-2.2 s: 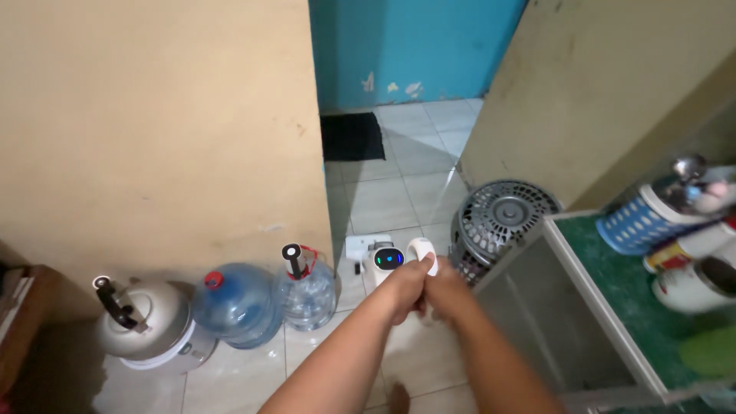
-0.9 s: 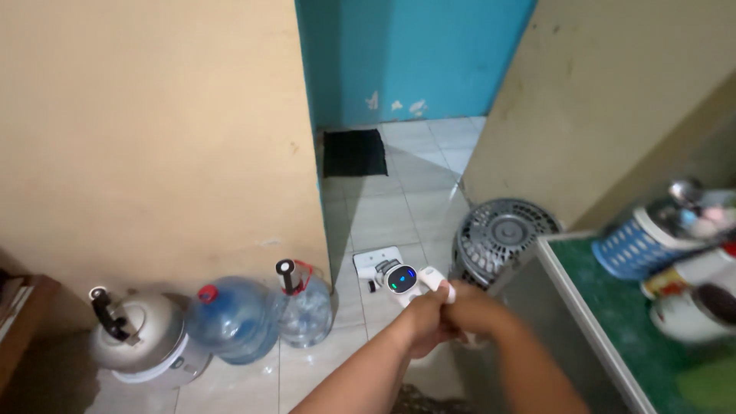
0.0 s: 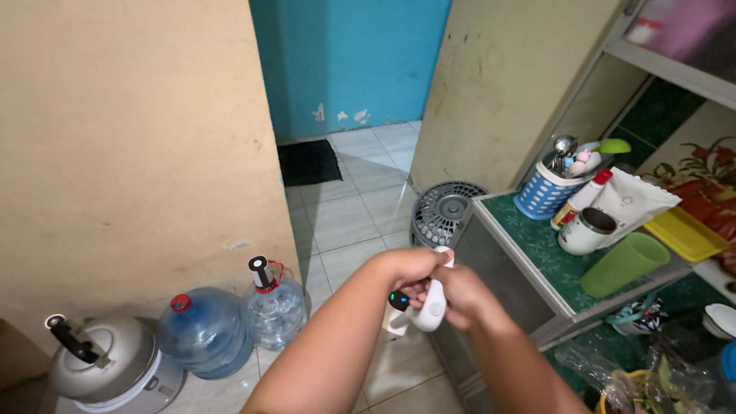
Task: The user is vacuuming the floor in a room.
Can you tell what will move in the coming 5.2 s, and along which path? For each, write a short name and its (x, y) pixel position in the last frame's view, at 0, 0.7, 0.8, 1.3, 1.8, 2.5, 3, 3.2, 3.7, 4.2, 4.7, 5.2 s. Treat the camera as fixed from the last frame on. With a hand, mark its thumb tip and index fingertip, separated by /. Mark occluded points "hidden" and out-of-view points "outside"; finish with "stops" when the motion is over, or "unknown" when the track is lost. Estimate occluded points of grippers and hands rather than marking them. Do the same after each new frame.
white cordless stick vacuum: (400, 304) (407, 296) (408, 292) (411, 289) (402, 276) (373, 196) (369, 195) (371, 206) (392, 312) (361, 265) (338, 201) (324, 177)
left hand: (452, 252)/(443, 284) (467, 247)/(447, 270) (467, 248)/(450, 273) (457, 240)/(451, 272) (428, 214)/(440, 245) (385, 212)/(393, 230) (387, 195)/(385, 222) (395, 207)/(389, 237) (422, 255)/(430, 300) (403, 256)/(414, 289) (365, 201)/(375, 217) (344, 199)/(352, 207)
right hand: (426, 270)/(417, 277) (434, 254)/(424, 251) (434, 256)/(423, 253) (432, 253)/(426, 259) (415, 239)/(413, 235) (377, 223)/(379, 214) (378, 203)/(372, 204) (378, 220)/(376, 221) (415, 282)/(408, 280) (400, 286)/(395, 287) (358, 210)/(355, 209) (343, 208)/(339, 210)

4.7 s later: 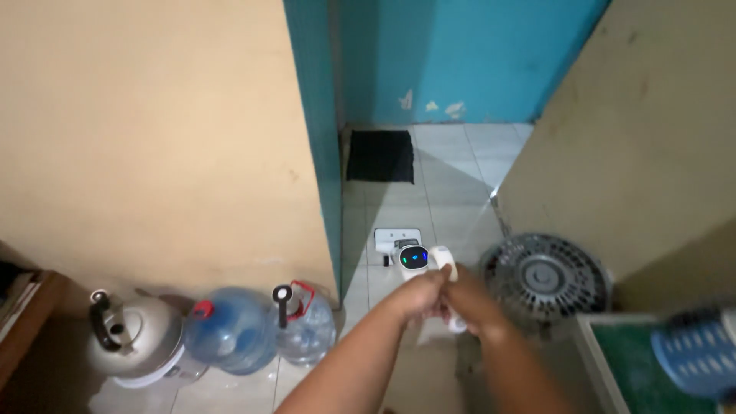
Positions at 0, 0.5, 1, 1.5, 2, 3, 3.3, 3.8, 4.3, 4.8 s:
white cordless stick vacuum: (413, 258) (406, 210) (413, 266) (440, 397) outside outside hidden hidden outside outside
left hand: (448, 269)/(455, 289) (423, 246)/(430, 254) (440, 298)/(448, 315) outside outside unknown
right hand: (436, 282)/(433, 276) (419, 256)/(413, 256) (428, 311)/(422, 310) outside outside unknown

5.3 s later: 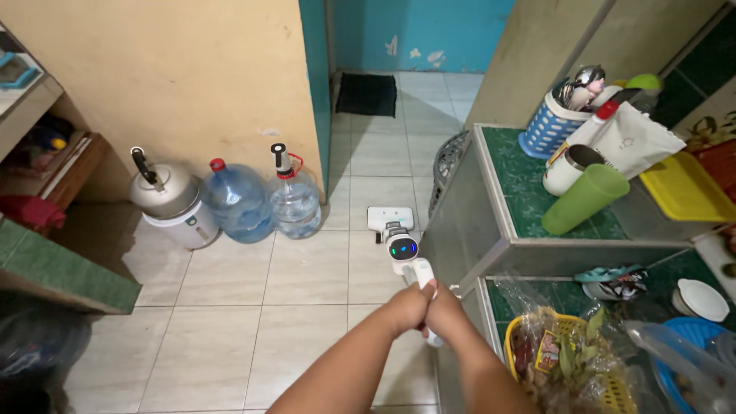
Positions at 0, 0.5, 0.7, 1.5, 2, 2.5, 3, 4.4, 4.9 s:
white cordless stick vacuum: (403, 248) (434, 366) outside outside (381, 350) (351, 254) (351, 265) outside (263, 344)
left hand: (434, 283)/(438, 300) (483, 383)/outside outside outside (439, 357)/(462, 376) (391, 286)/(407, 299) (381, 299)/(385, 322) outside (328, 344)/(355, 347)
right hand: (422, 292)/(422, 294) (464, 413)/(453, 413) outside outside (431, 396)/(422, 380) (383, 305)/(377, 292) (368, 312)/(361, 312) outside (330, 390)/(309, 367)

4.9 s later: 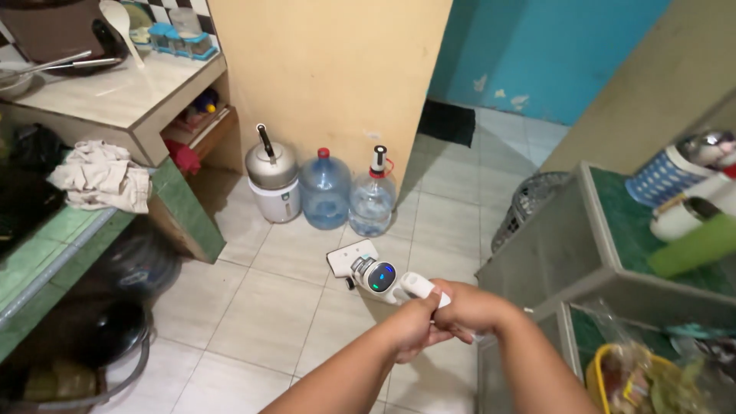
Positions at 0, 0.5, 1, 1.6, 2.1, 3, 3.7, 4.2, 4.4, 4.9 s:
white cordless stick vacuum: (381, 277) (341, 234) (347, 247) outside (382, 400) (279, 234) (291, 243) (264, 235) (260, 232) (250, 268)
left hand: (435, 290)/(452, 301) (395, 248)/(413, 256) (394, 268)/(404, 284) (484, 411)/outside (459, 367)/(489, 383) (330, 255)/(345, 264) (352, 240)/(370, 239) (331, 236)/(345, 230) (324, 242)/(343, 238) (307, 274)/(318, 288)
right hand: (440, 322)/(418, 303) (395, 275)/(380, 262) (382, 294)/(374, 279) outside outside/(445, 403) (314, 272)/(311, 264) (353, 256)/(344, 253) (337, 255)/(328, 251) (328, 261)/(319, 259) (290, 295)/(288, 293)

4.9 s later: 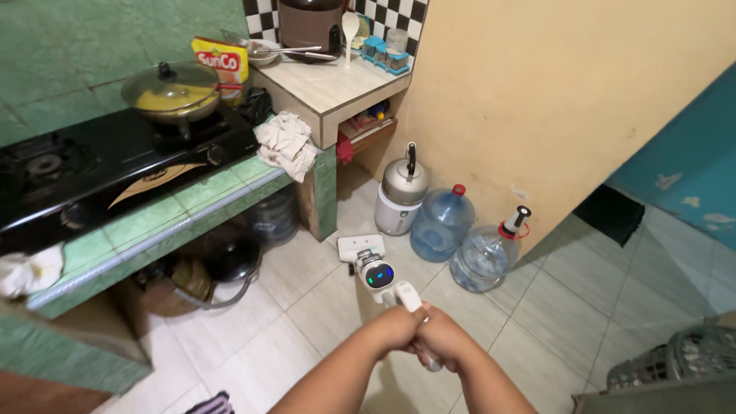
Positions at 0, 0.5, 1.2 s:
white cordless stick vacuum: (378, 276) outside (372, 368)
left hand: (425, 305)/(428, 321) outside (464, 378)/(477, 374)
right hand: (407, 319)/(403, 314) outside outside/(440, 407)

